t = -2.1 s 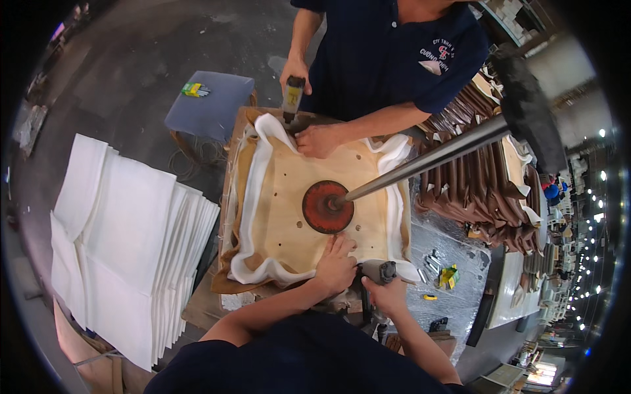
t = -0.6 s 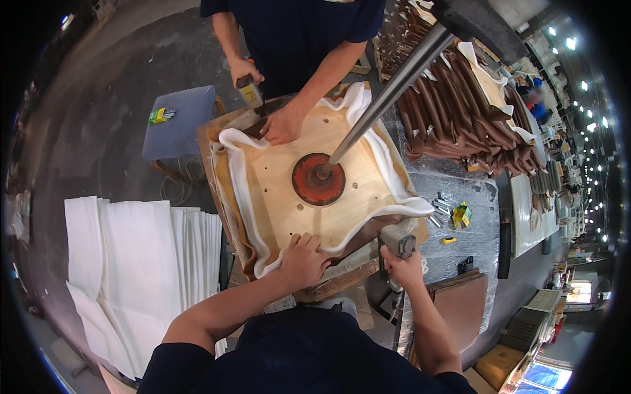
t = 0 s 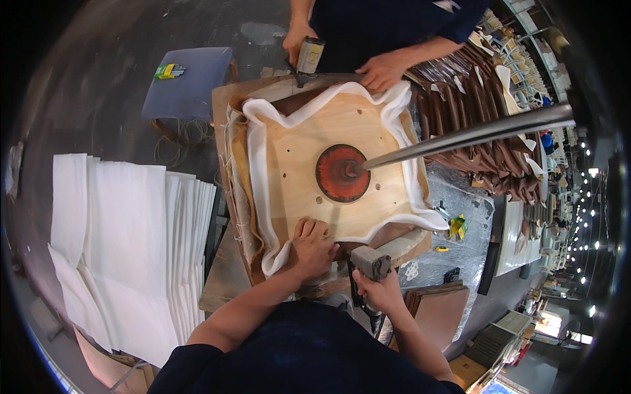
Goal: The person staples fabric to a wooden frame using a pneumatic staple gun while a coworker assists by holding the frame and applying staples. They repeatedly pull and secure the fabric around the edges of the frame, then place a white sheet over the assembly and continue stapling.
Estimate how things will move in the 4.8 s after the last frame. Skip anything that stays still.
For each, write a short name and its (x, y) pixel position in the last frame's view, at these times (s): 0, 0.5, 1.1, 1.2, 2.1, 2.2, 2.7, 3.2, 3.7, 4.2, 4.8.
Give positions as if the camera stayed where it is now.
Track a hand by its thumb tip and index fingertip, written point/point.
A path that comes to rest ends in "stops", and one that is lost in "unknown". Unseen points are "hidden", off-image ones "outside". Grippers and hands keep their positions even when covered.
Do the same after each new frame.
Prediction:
grey pneumatic staple gun: (370, 263) (366, 257) (386, 265) (404, 266) (405, 229) (406, 227) (403, 235) (401, 238) (399, 235) (393, 238) (392, 244)
left hand: (336, 247)/(329, 246) (339, 248)/(336, 244) (350, 247)/(348, 237) (371, 245)/(367, 232) (380, 231)/(377, 223) (380, 231)/(378, 221) (376, 234)/(373, 229) (374, 238)/(366, 232) (371, 242)/(365, 234) (367, 240)/(364, 234) (363, 243)/(361, 236)
right hand: (353, 273)/(356, 269) (351, 264)/(353, 264) (369, 271)/(372, 269) (387, 271)/(390, 267) (392, 239)/(398, 238) (392, 237)/(399, 237) (391, 246)/(396, 242) (389, 248)/(395, 247) (385, 245)/(390, 244) (380, 248)/(385, 248) (379, 255)/(385, 257)

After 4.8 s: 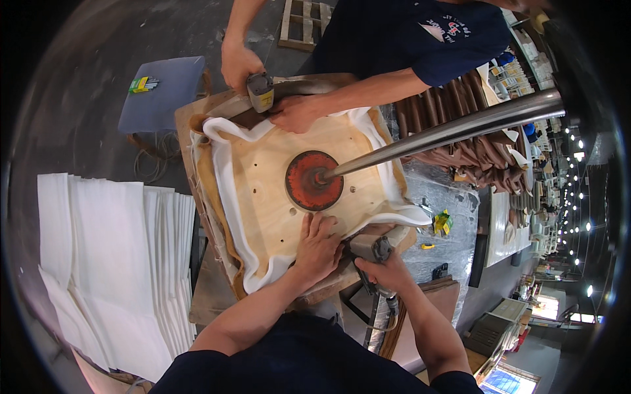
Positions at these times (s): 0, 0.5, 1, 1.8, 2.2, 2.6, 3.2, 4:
grey pneumatic staple gun: (370, 248) (367, 252) (368, 248) (364, 259) (356, 254) (361, 261) (364, 263) (353, 261)
left hand: (340, 248)/(337, 242) (337, 248)/(333, 238) (332, 250)/(329, 239) (328, 245)/(327, 240) (327, 241)/(326, 236) (333, 293)/(335, 265) (324, 264)/(319, 243) (325, 246)/(317, 225)
right hand: (356, 260)/(364, 262) (354, 262)/(360, 263) (352, 260)/(359, 264) (348, 267)/(355, 271) (340, 266)/(348, 268) (344, 271)/(348, 271) (347, 272)/(350, 271) (336, 272)/(342, 274)

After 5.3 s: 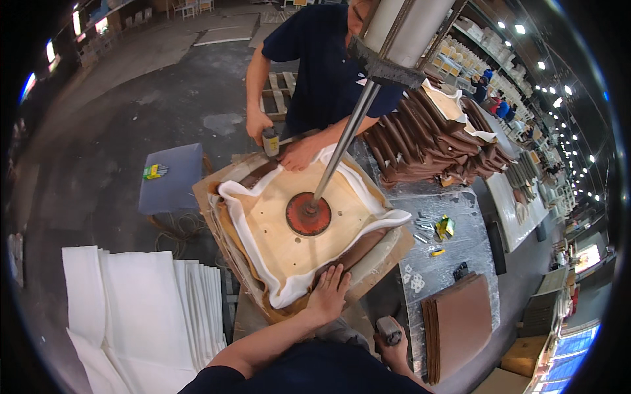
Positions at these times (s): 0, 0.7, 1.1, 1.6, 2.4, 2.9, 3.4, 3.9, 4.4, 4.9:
grey pneumatic staple gun: (388, 331) (375, 322) (380, 310) (381, 305) (384, 297) (382, 294) (375, 296) stops
left hand: (344, 301)/(347, 271) (337, 305)/(340, 276) (336, 311)/(336, 284) (336, 309)/(339, 283) (337, 308)/(339, 287) (338, 309)/(341, 295) (335, 313)/(337, 300) stops
right hand: (374, 336)/(389, 318) (363, 330)/(375, 308) (369, 319)/(378, 297) (371, 315)/(379, 292) (370, 307)/(377, 286) (369, 301)/(379, 281) (361, 303)/(370, 285) stops

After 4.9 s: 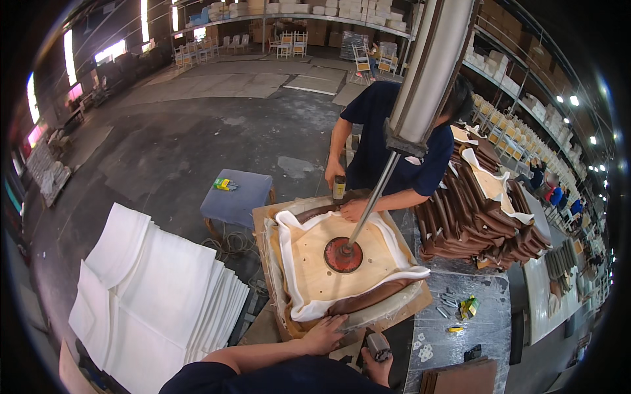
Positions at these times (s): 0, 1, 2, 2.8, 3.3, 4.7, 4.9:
grey pneumatic staple gun: (378, 347) (369, 318) (367, 318) (376, 319) (401, 340) (384, 335) (385, 335)
left hand: (339, 345)/(343, 337) (340, 343)/(344, 336) (342, 344)/(344, 336) (331, 338)/(335, 334) (301, 315)/(306, 298) (356, 320)/(354, 313) (357, 321)/(352, 315)
right hand: (362, 348)/(378, 335) (356, 321)/(364, 314) (354, 320)/(360, 317) (362, 322)/(377, 306) (386, 344)/(390, 336) (372, 335)/(386, 325) (371, 336)/(386, 326)

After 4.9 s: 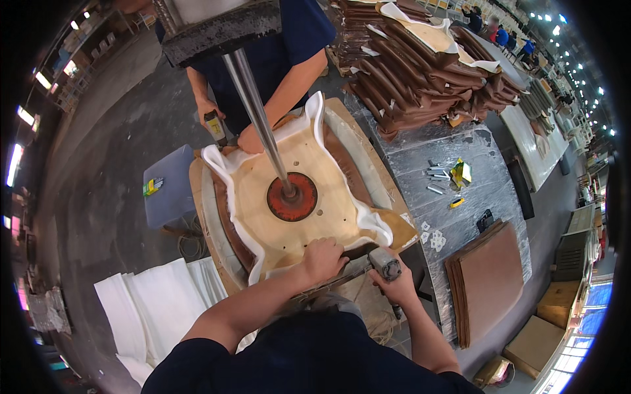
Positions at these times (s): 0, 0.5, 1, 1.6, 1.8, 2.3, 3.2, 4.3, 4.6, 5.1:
grey pneumatic staple gun: (384, 264) (379, 262) (370, 241) (369, 239) (369, 239) (362, 238) (358, 261) (327, 267) (321, 263) (318, 262)
left hand: (346, 260)/(337, 255) (345, 255)/(340, 253) (349, 247)/(345, 245) (347, 253)/(339, 245) (346, 250)/(340, 245) (344, 246)/(340, 244) (304, 269)/(294, 259) (306, 265)/(300, 266) stops
right hand: (369, 273)/(381, 252) (368, 273)/(376, 255) (356, 251)/(362, 248) (354, 248)/(362, 250) (354, 250)/(362, 251) (348, 248)/(356, 251) (343, 270)/(354, 247) (311, 276)/(317, 272) (307, 271)/(314, 269) (302, 271)/(313, 269)

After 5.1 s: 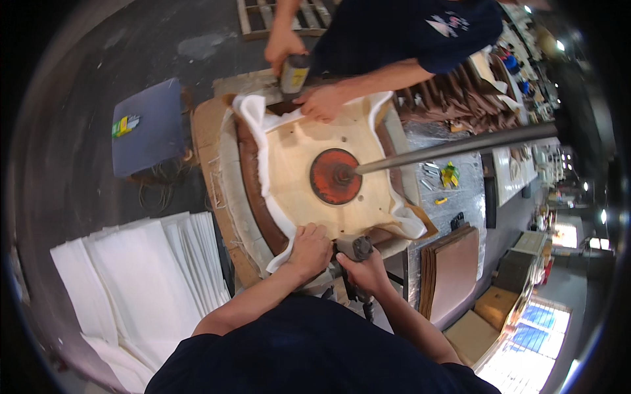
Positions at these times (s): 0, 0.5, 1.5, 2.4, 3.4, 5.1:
grey pneumatic staple gun: (353, 248) (400, 251) (388, 231) (378, 235) (376, 236) (368, 244)
left hand: (332, 248)/(325, 248) (364, 241)/(358, 227) (362, 236)/(356, 228) (352, 241)/(348, 230) (347, 238)/(344, 229) (338, 231)/(339, 220)
right hand: (338, 257)/(344, 254) (385, 257)/(387, 254) (377, 238)/(381, 240) (367, 245)/(372, 244) (363, 246)/(370, 248) (354, 254)/(360, 260)

